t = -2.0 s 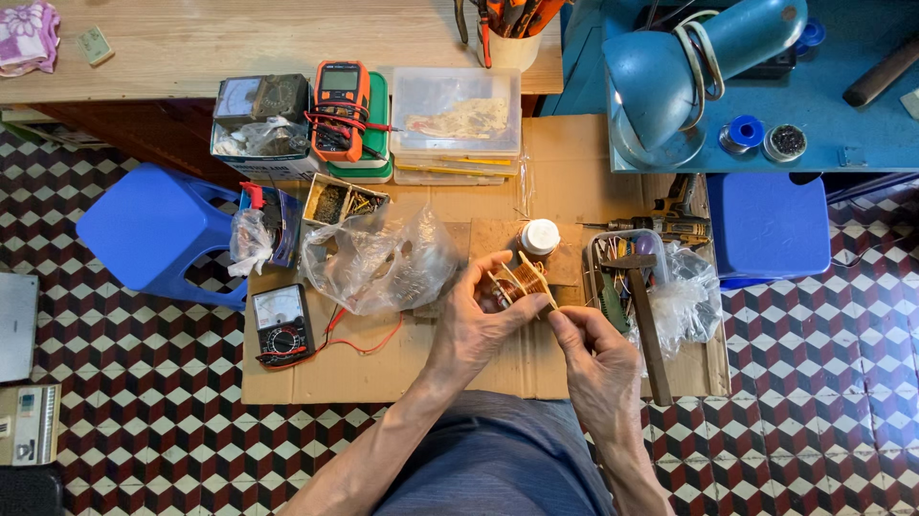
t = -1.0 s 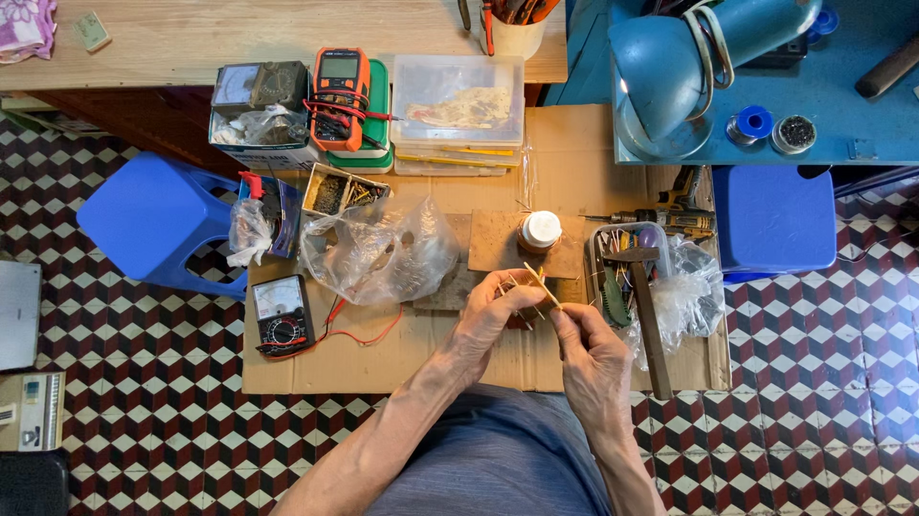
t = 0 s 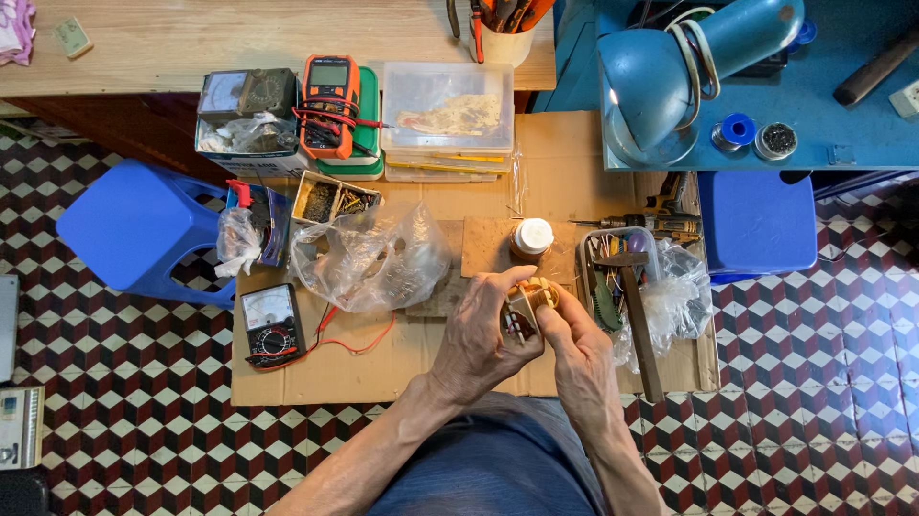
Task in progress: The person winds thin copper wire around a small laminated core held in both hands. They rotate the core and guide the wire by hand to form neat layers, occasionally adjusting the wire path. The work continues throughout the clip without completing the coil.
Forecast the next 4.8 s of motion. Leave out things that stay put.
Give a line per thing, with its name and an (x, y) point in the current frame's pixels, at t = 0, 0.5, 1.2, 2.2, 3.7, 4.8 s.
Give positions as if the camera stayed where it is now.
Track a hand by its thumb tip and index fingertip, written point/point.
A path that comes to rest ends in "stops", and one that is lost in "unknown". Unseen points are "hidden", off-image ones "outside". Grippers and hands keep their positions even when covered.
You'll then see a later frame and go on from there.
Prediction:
small transformer bobbin with copper winding: (527, 308) (545, 330) (527, 346) (546, 337) (528, 269) (529, 286)
left hand: (539, 325)/(526, 268) (562, 330)/(562, 285) (539, 376)/(528, 305) (559, 372)/(554, 287) (517, 263)/(537, 264) (501, 271)/(525, 262)
right hand: (549, 311)/(539, 286) (573, 297)/(557, 298) (537, 399)/(547, 303) (555, 386)/(568, 297) (565, 263)/(557, 267) (564, 278)/(545, 255)

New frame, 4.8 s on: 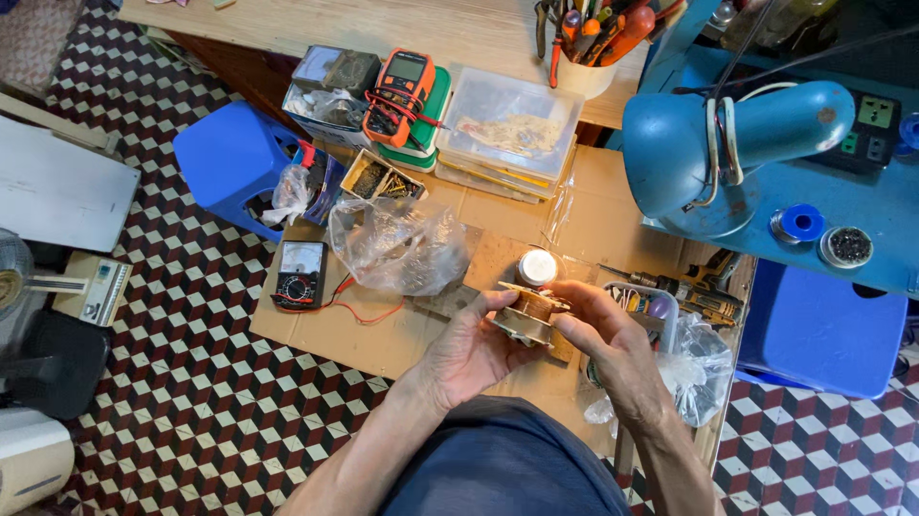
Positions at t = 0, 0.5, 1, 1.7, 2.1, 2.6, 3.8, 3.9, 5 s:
small transformer bobbin with copper winding: (527, 315) (536, 356) (536, 372) (538, 312) (553, 285) (540, 270) (526, 332) (526, 334) (522, 310)
left hand: (503, 293)/(532, 291) (510, 329)/(535, 333) (520, 351)/(549, 352) (534, 296)/(543, 303) (540, 282)/(560, 269) (529, 288)/(529, 244) (513, 368)/(527, 292) (512, 370)/(526, 296) (515, 346)/(523, 279)
right hand: (562, 318)/(555, 291) (564, 349)/(542, 329) (558, 368)/(547, 350) (584, 337)/(583, 328) (608, 311)/(592, 311) (605, 325)/(590, 324) (573, 270)/(577, 269) (576, 265)/(580, 264) (556, 289)/(563, 291)

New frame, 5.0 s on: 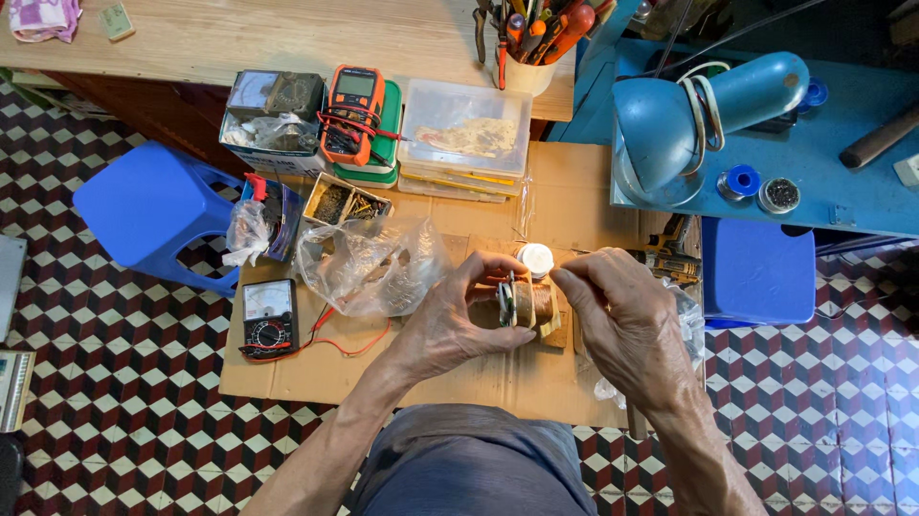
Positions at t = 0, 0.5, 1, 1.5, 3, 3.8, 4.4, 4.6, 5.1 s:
small transformer bobbin with copper winding: (527, 304) (521, 301) (508, 268) (510, 269) (515, 322) (502, 297) (515, 294) (511, 293) (500, 295)
left hand: (530, 340)/(521, 274) (523, 338)/(514, 270) (511, 294)/(498, 237) (509, 286)/(497, 238) (512, 363)/(511, 289) (507, 333)/(489, 264) (517, 330)/(504, 258) (514, 329)/(500, 256) (499, 332)/(506, 270)
right hand: (562, 277)/(567, 277) (560, 269)/(561, 269) (549, 297)/(555, 298) (533, 323)/(533, 322) (554, 243)/(554, 245) (546, 280)/(545, 280) (584, 238)/(573, 256) (574, 232)/(561, 245) (544, 219)/(531, 239)

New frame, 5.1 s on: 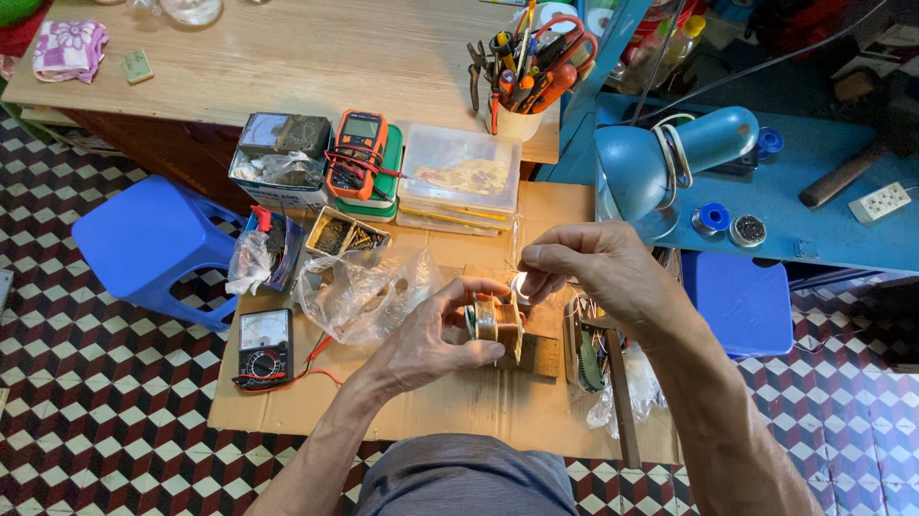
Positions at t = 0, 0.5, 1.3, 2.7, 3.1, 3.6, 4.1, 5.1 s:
small transformer bobbin with copper winding: (495, 321) (485, 320) (486, 353) (570, 467) (557, 457) (549, 469) (521, 452) (457, 423)
left hand: (496, 355)/(501, 298) (491, 344)/(491, 295) (481, 383)/(499, 318) outside/(585, 412) (567, 504)/(563, 410) outside/(559, 421) (528, 491)/(524, 397) (469, 460)/(463, 372)
right hand: (536, 250)/(524, 268) (506, 245)/(500, 261) (504, 254)/(498, 273) (640, 380)/(616, 368) (636, 406)/(615, 403) (646, 360)/(633, 379) (660, 365)/(624, 330) (642, 379)/(619, 372)

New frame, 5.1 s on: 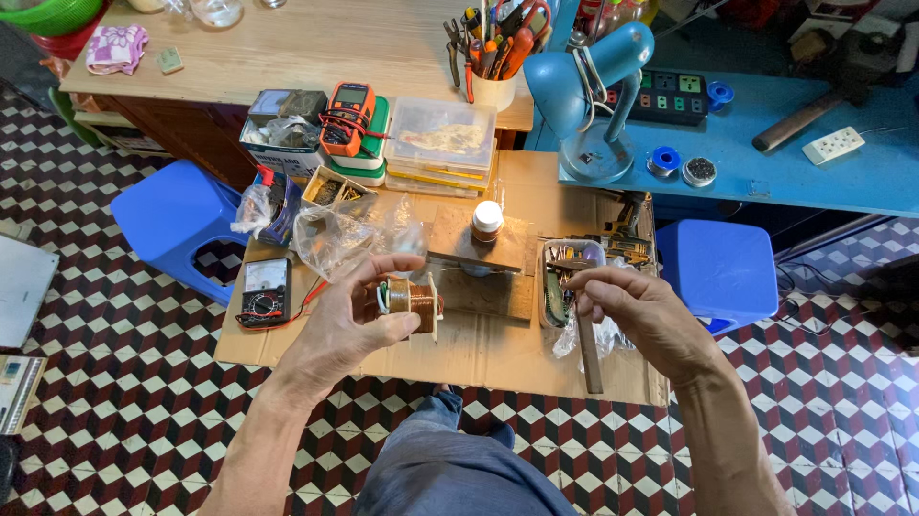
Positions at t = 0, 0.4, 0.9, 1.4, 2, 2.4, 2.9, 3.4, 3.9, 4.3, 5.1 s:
small transformer bobbin with copper winding: (409, 304) (400, 305) (443, 316) (473, 313) (495, 287) (501, 280) (499, 249) (501, 235) (496, 241) (495, 254) (486, 299)
left hand: (415, 326)/(419, 269) (400, 325)/(407, 268) (447, 349)/(440, 274) (476, 349)/(476, 278) (492, 324)/(493, 270) (498, 311)/(493, 258) (502, 266)/(488, 228) (501, 244)/(495, 216) (493, 245)/(491, 219) (485, 261)/(483, 226) (483, 325)/(483, 274)
right hand: (589, 290)/(572, 291) (610, 284)/(599, 289) (644, 308)/(644, 285) (523, 319)/(524, 313) (534, 310)/(534, 308) (539, 312)/(535, 316) (530, 310)/(527, 315) (516, 293)/(510, 301) (516, 284)/(507, 297) (520, 272)/(510, 281) (518, 250)/(522, 255)

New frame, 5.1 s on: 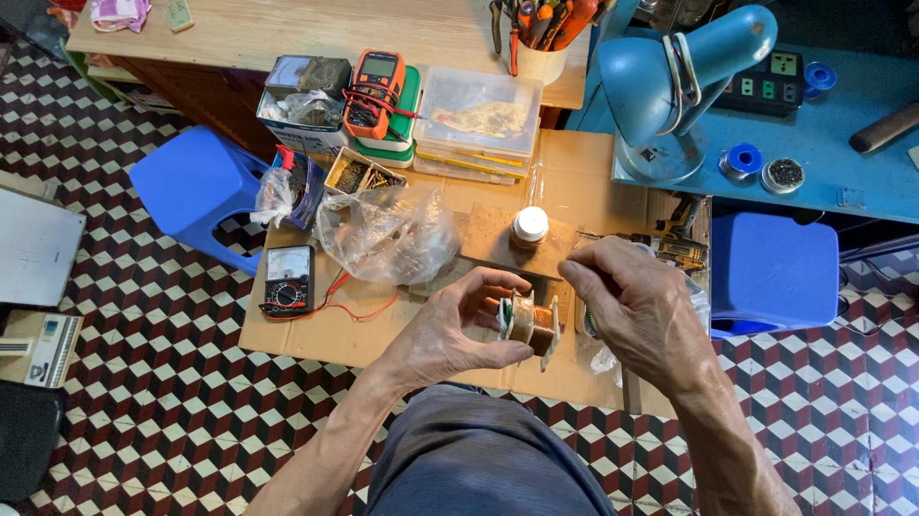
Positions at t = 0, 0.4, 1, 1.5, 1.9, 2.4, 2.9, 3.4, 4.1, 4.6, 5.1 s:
small transformer bobbin with copper winding: (528, 324) (520, 295) (540, 300) (551, 356) (532, 338) (517, 282) (527, 235) (533, 232) (524, 264) (523, 224) (526, 225)
left hand: (525, 357)/(525, 291) (524, 319)/(509, 258) (537, 323)/(527, 257) (539, 390)/(537, 311) (529, 373)/(527, 299) (516, 305)/(516, 244) (520, 248)/(520, 203) (524, 247)/(529, 201) (515, 288)/(528, 231) (519, 232)/(515, 194) (520, 236)/(517, 199)
right hand: (569, 273)/(572, 276) (568, 330)/(570, 331) (560, 361)/(552, 356) (571, 321)/(557, 315) (570, 279)/(569, 273) (557, 279)/(563, 276) (538, 306)/(535, 308) (549, 284)/(541, 280) (562, 227)/(562, 228) (543, 286)/(545, 291) (529, 292)/(528, 298)

